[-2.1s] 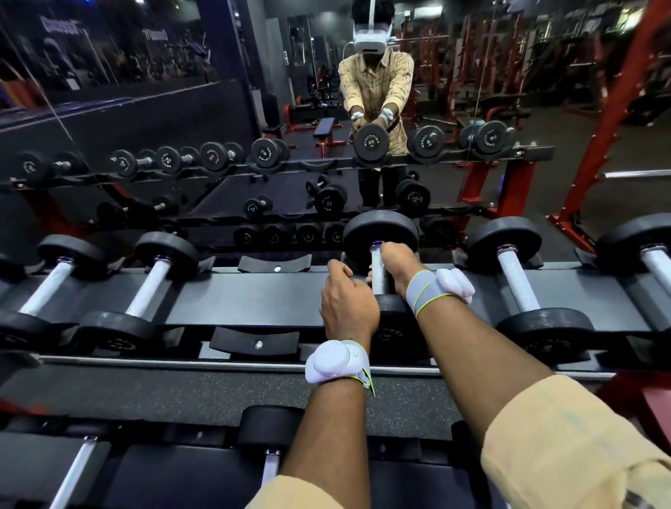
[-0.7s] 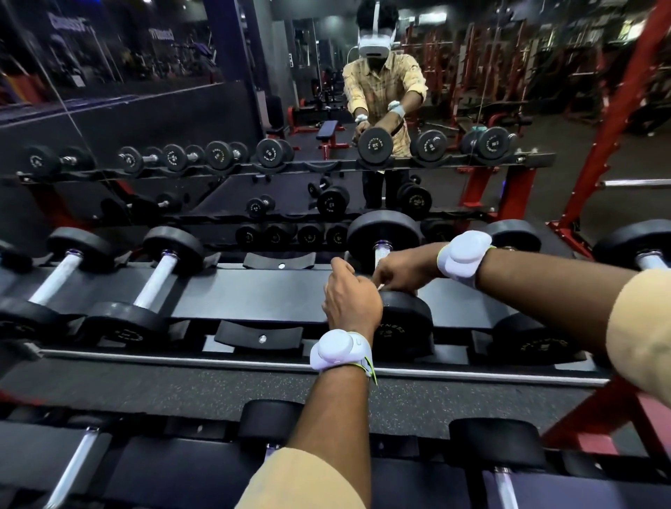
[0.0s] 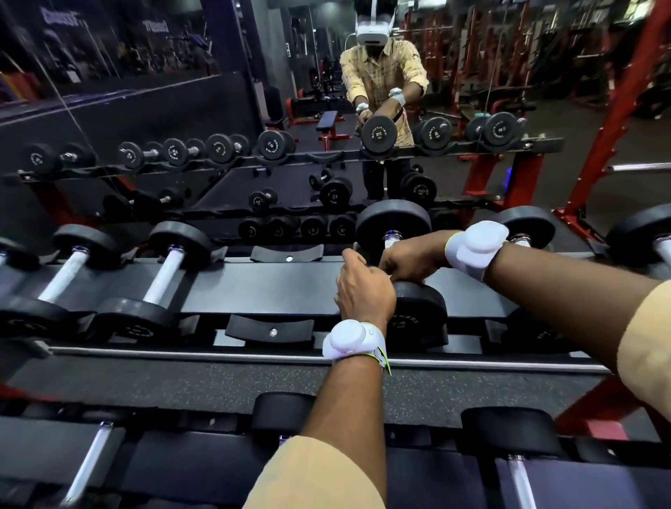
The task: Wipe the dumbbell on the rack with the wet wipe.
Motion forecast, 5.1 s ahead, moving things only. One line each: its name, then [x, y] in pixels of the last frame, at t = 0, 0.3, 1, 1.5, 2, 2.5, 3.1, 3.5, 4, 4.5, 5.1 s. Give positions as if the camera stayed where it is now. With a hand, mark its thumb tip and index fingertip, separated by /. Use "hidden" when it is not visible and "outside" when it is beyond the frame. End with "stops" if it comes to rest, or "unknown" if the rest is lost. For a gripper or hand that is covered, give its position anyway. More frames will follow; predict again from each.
white wet wipe: [409, 267] [417, 262] [431, 263] [455, 269] [642, 320] outside outside [620, 275] [567, 279] [528, 282] hidden
left hand: [364, 273]/[365, 264] [363, 272]/[365, 265] [366, 272]/[368, 266] [443, 267]/[445, 264] [606, 316]/[625, 301] outside [573, 302]/[576, 288] [538, 290]/[539, 278] [537, 290]/[541, 278] [538, 287]/[543, 279] [538, 290]/[539, 276]
right hand: [390, 285]/[393, 294] [411, 265]/[410, 274] [427, 263]/[422, 276] [461, 270]/[450, 274] [631, 330]/[657, 332] outside outside [624, 271]/[628, 269] [547, 289]/[549, 283] [535, 278]/[556, 274] [545, 288]/[537, 287]

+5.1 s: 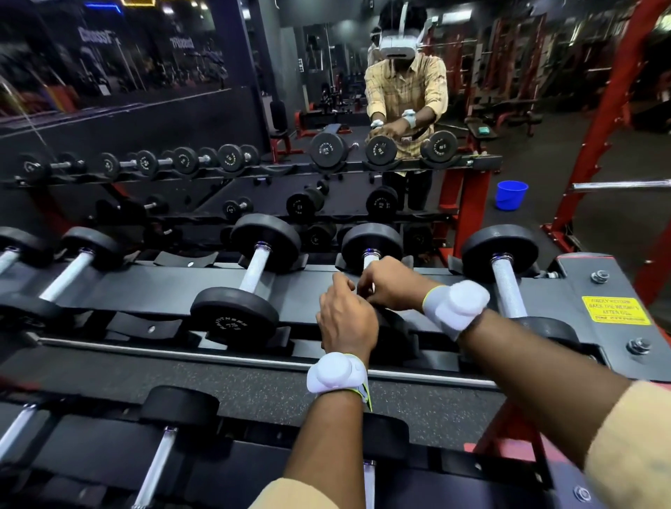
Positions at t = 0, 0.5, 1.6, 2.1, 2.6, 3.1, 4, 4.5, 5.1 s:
right hand: [365, 299]/[362, 298] [369, 299]/[368, 303] [368, 299]/[369, 305] [367, 301]/[376, 305] [371, 306]/[367, 315] [383, 306]/[390, 310] [384, 317]/[381, 312] [375, 300]/[386, 300] [383, 268]/[392, 274]

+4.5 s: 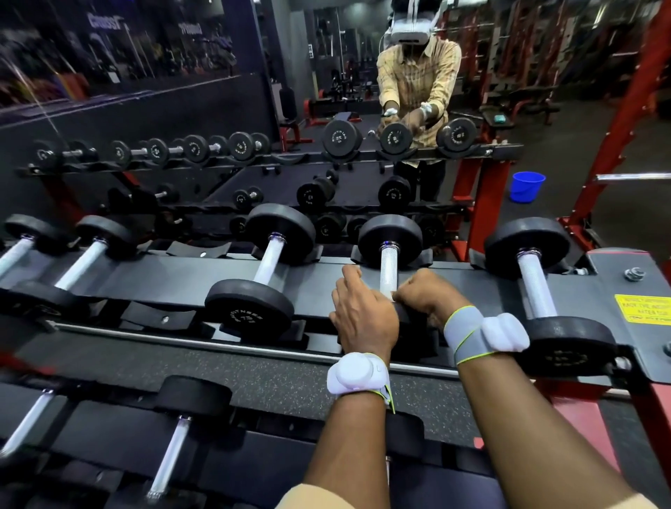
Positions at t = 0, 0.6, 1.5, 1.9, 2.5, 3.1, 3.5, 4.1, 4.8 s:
white wet wipe: hidden [398, 267] [391, 280] [396, 287] [396, 266] [381, 268] [371, 270] [386, 252] [399, 261]
right hand: [392, 294]/[404, 295] [403, 261]/[412, 268] [386, 281]/[399, 282] [386, 280]/[398, 283] [392, 264]/[403, 271] [377, 288]/[386, 290] [377, 267]/[385, 272] [388, 249]/[392, 252] [394, 253]/[396, 261]

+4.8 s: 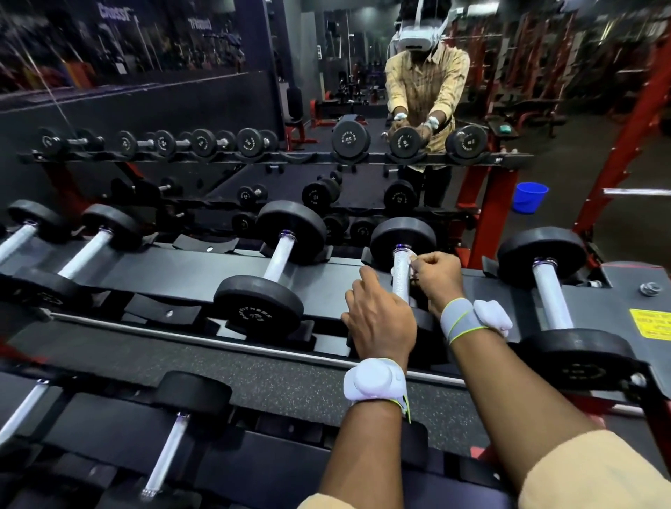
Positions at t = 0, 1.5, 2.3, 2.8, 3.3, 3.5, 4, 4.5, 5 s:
white wet wipe: [412, 264] hidden [409, 265] [407, 293] [412, 298] [424, 297] [573, 286] [560, 299] [547, 312]
left hand: [381, 300]/[377, 280] [381, 297]/[375, 277] [380, 299]/[374, 277] [382, 295]/[374, 275] [380, 296]/[374, 277] [380, 294]/[372, 278] [540, 311]/[516, 310] [643, 350]/[531, 341] [670, 353]/[534, 339]
right hand: [407, 257]/[409, 265] [391, 279]/[398, 280] [408, 269]/[406, 267] [403, 301]/[415, 302] [407, 303]/[420, 303] [425, 299]/[438, 294] [584, 280]/[592, 278] [576, 321]/[582, 317] [588, 318]/[579, 319]

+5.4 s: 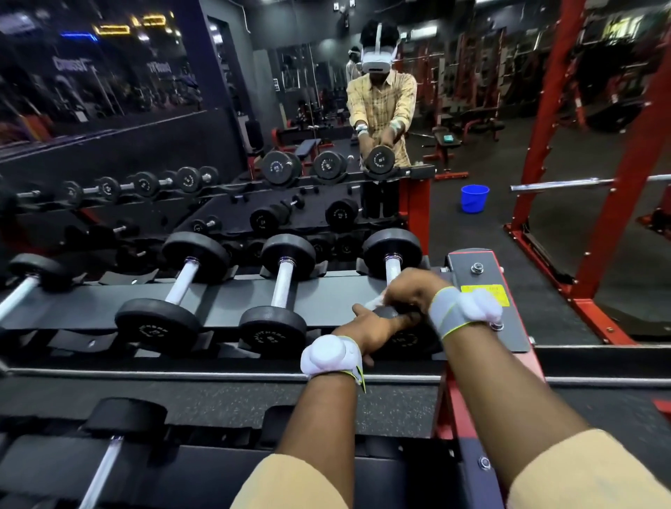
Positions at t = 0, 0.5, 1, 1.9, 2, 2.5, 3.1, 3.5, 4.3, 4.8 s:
white wet wipe: [374, 303] hidden hidden hidden hidden hidden hidden [400, 283] [389, 294] [389, 296]
right hand: [388, 298]/[393, 290] [400, 302]/[384, 312] [394, 311]/[386, 319] [411, 303]/[406, 302] [408, 308]/[408, 310] [397, 285]/[413, 288] [412, 288]/[417, 289] [408, 274]/[408, 273] [389, 295]/[380, 301] [398, 290]/[380, 298]

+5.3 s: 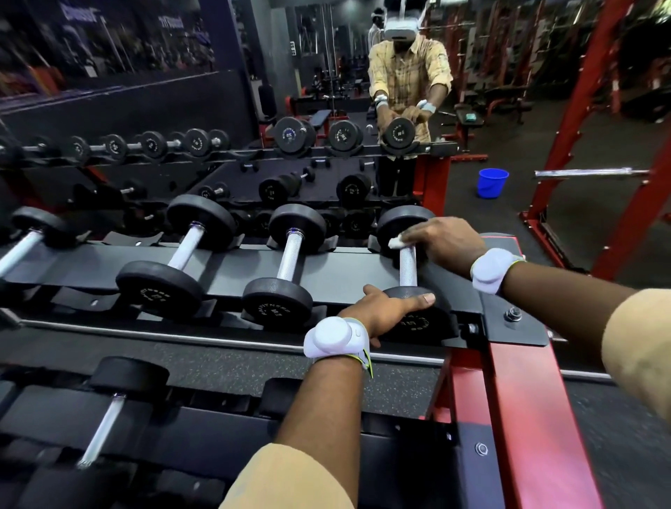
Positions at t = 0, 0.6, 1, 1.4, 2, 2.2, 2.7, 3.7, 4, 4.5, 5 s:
white wet wipe: [397, 242] [402, 232] [407, 235] [413, 238] [389, 241] [389, 262] [402, 272] [420, 268] [419, 276] [399, 272] hidden
right hand: [422, 245]/[397, 243] [404, 230]/[414, 236] [414, 235]/[422, 243] [418, 237]/[420, 246] [401, 240]/[404, 242] [393, 249]/[395, 250] [414, 262]/[409, 266] [418, 272]/[420, 280] [424, 281]/[428, 287] [409, 277]/[406, 280] [401, 244]/[403, 246]

